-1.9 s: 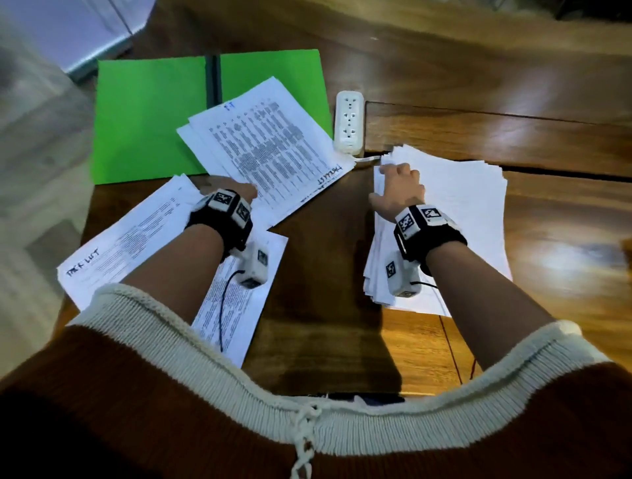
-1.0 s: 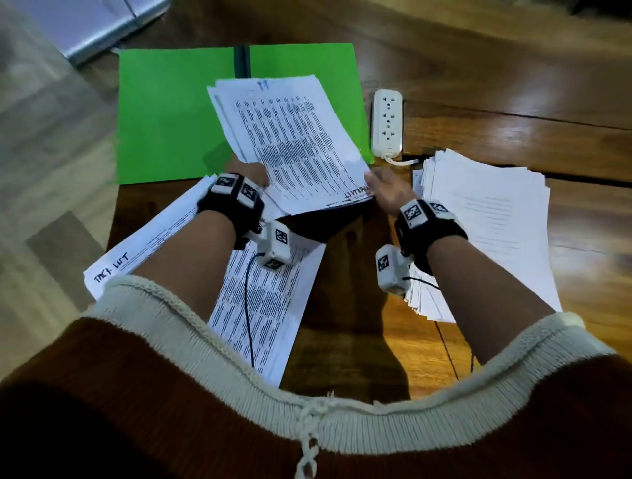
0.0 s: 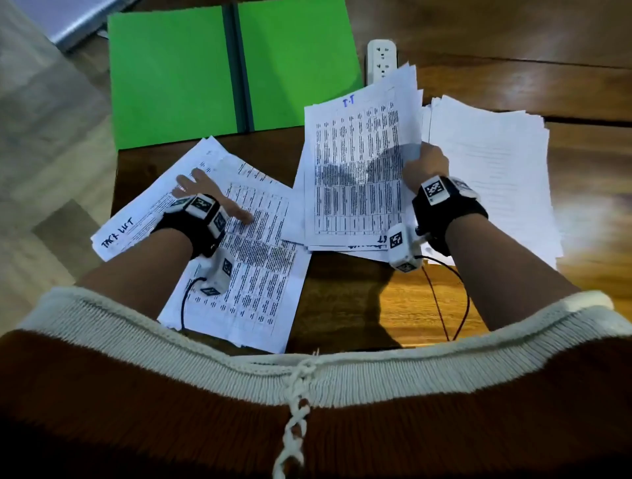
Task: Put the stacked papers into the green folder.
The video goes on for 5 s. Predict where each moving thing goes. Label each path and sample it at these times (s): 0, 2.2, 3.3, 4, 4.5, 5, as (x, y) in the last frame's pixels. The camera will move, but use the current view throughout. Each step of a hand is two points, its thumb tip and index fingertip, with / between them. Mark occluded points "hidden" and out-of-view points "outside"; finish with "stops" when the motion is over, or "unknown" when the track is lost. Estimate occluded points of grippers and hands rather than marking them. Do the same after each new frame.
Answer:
paper stack with blue IT mark: (358, 166) (350, 190) (382, 80) (374, 107) (376, 88) (481, 159)
printed sheets labeled Task List: (217, 242) (281, 258) hidden hidden hidden hidden
left hand: (250, 219)/(190, 169) (321, 169)/(297, 145) (328, 85)/(320, 70) (316, 129)/(318, 109) (317, 108)/(310, 98) (431, 141)/(417, 131)
right hand: (412, 157)/(416, 159) (379, 220)/(380, 217) (435, 75)/(444, 66) (423, 136)/(428, 108) (421, 115)/(422, 109) (543, 146)/(547, 143)

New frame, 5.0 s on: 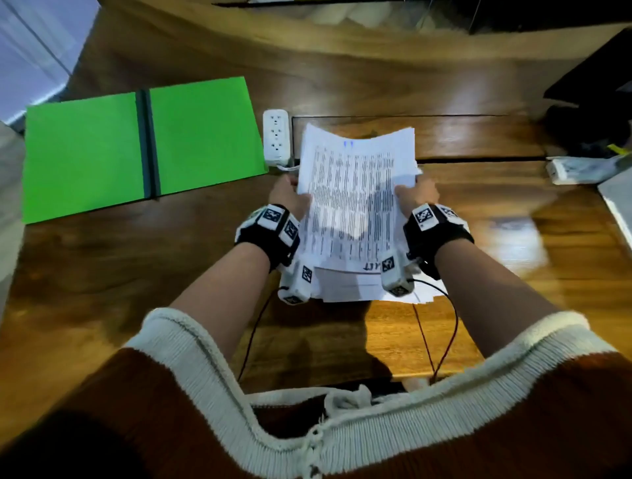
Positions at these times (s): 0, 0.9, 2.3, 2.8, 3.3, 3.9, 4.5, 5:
paper stack with blue IT mark: (355, 202) (364, 225) (344, 153) (345, 153) (344, 154) (340, 153) (338, 143) (350, 127)
left hand: (305, 192)/(296, 184) (341, 205)/(327, 211) (309, 164)/(292, 145) (310, 155)/(300, 147) (299, 143)/(275, 122) (299, 171)/(285, 153) (291, 192)/(264, 185) (285, 129)/(276, 123)
right hand: (402, 187)/(410, 184) (387, 208)/(405, 212) (402, 124)/(440, 75) (376, 156)/(389, 140) (395, 131)/(414, 109) (363, 105)/(378, 38) (367, 100)/(368, 67) (416, 138)/(429, 130)

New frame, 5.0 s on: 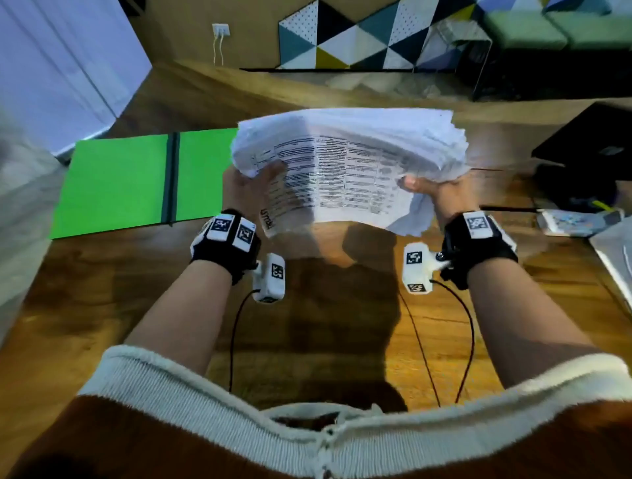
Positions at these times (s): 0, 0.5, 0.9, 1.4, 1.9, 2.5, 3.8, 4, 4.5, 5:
paper stack with blue IT mark: (344, 170) (342, 214) (341, 218) (342, 220) (347, 224) (348, 225) (330, 224) (332, 220) (358, 216) (350, 243)
left hand: (288, 169)/(281, 163) (266, 143)/(258, 173) (276, 161)/(263, 170) (361, 224)/(349, 173) (375, 207)/(374, 173) (383, 208)/(369, 177) (282, 241)/(266, 220) (279, 235)/(260, 218) (311, 237)/(301, 232) (303, 260)/(301, 254)
right hand: (401, 183)/(412, 176) (388, 215)/(394, 194) (386, 227)/(392, 203) (385, 224)/(389, 198) (384, 235)/(397, 207) (380, 255)/(384, 233) (378, 230)/(382, 213) (379, 221)/(386, 219) (407, 207)/(415, 197) (392, 226)/(397, 224)

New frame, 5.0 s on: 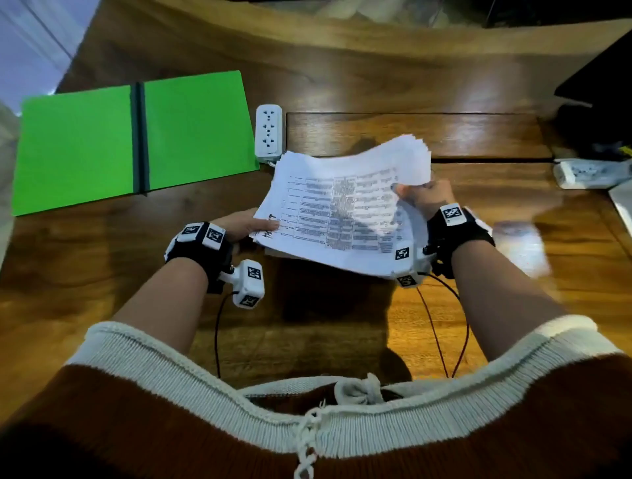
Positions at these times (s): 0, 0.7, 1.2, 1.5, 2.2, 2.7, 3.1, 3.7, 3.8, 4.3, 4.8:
paper stack with blue IT mark: (344, 207) (336, 208) (336, 208) (336, 207) (335, 215) (343, 214) (346, 214) (347, 157) (344, 149) (333, 181) (330, 181)
left hand: (290, 231)/(290, 222) (271, 229)/(270, 226) (273, 224)/(284, 234) (282, 244)/(278, 244) (276, 220)/(244, 233) (305, 194)/(280, 195) (306, 203)/(286, 201) (294, 175)/(290, 162) (284, 167)/(284, 151) (287, 193)/(272, 171) (273, 187)/(261, 163)
right hand: (392, 186)/(398, 183) (398, 221)/(390, 222) (405, 226)/(400, 229) (405, 224)/(406, 229) (394, 228)/(409, 237) (390, 218)/(405, 219) (393, 214)/(406, 220) (399, 187)/(408, 170) (401, 179)/(410, 154) (387, 195)/(395, 167) (387, 194)/(393, 166)

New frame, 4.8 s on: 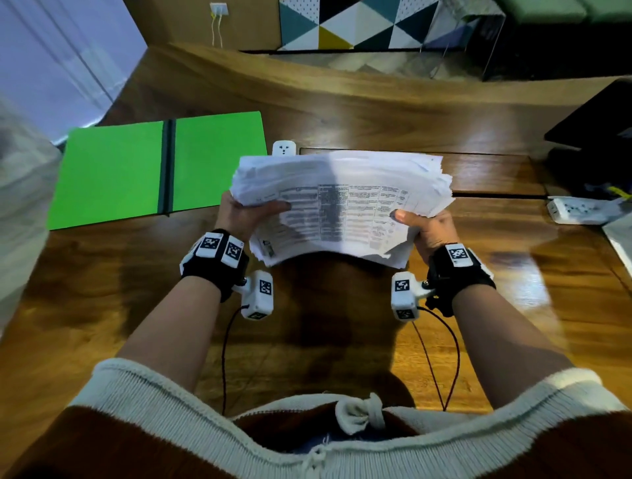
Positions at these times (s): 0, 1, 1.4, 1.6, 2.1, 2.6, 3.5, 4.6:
paper stack with blue IT mark: (338, 207) (343, 211) (341, 184) (342, 155) (289, 196) (305, 202) (303, 201) (307, 212)
green folder: (166, 167) (166, 167) (166, 167) (166, 167) (166, 167) (166, 167) (162, 165) (164, 230)
left hand: (287, 210)/(278, 189) (332, 202)/(332, 183) (319, 176)/(315, 167) (304, 156)/(292, 143) (265, 188)/(249, 192) (218, 203)/(205, 188) (227, 198)/(232, 187) (216, 264)/(206, 226)
right hand: (390, 220)/(395, 196) (383, 218)/(387, 191) (387, 203)/(413, 202) (368, 205)/(371, 210) (312, 197)/(331, 208) (326, 207)/(340, 213) (320, 199)/(340, 211) (333, 213)/(347, 221)

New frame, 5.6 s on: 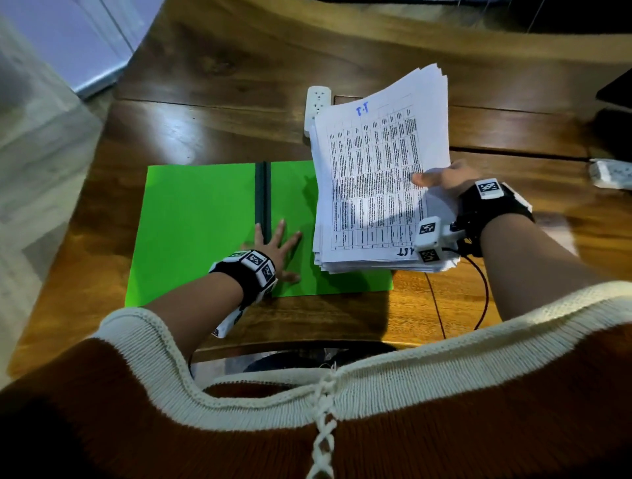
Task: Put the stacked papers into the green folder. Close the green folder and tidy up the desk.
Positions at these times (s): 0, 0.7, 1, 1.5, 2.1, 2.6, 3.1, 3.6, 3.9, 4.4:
paper stack with blue IT mark: (380, 178) (365, 200) (355, 215) (355, 214) (354, 218) (350, 216) (348, 216) (349, 216) (349, 216) (342, 218)
green folder: (263, 229) (291, 217) (288, 213) (288, 213) (288, 213) (288, 213) (288, 213) (288, 213) (289, 218) (267, 206)
left hand: (299, 279)/(299, 231) (306, 208)/(290, 197) (305, 225)/(293, 201) (305, 231)/(304, 231) (307, 197)/(307, 188) (303, 195)/(297, 183) (293, 221)/(300, 206) (180, 232)/(191, 216) (179, 226)/(181, 213) (205, 145)/(209, 136)
right hand: (412, 175)/(435, 177) (388, 197)/(409, 206) (377, 205)/(419, 200) (400, 204)/(412, 197) (395, 201)/(404, 192) (389, 195)/(398, 189) (387, 212)/(394, 198) (379, 214)/(397, 197) (383, 217)/(400, 200) (337, 147)/(341, 138)

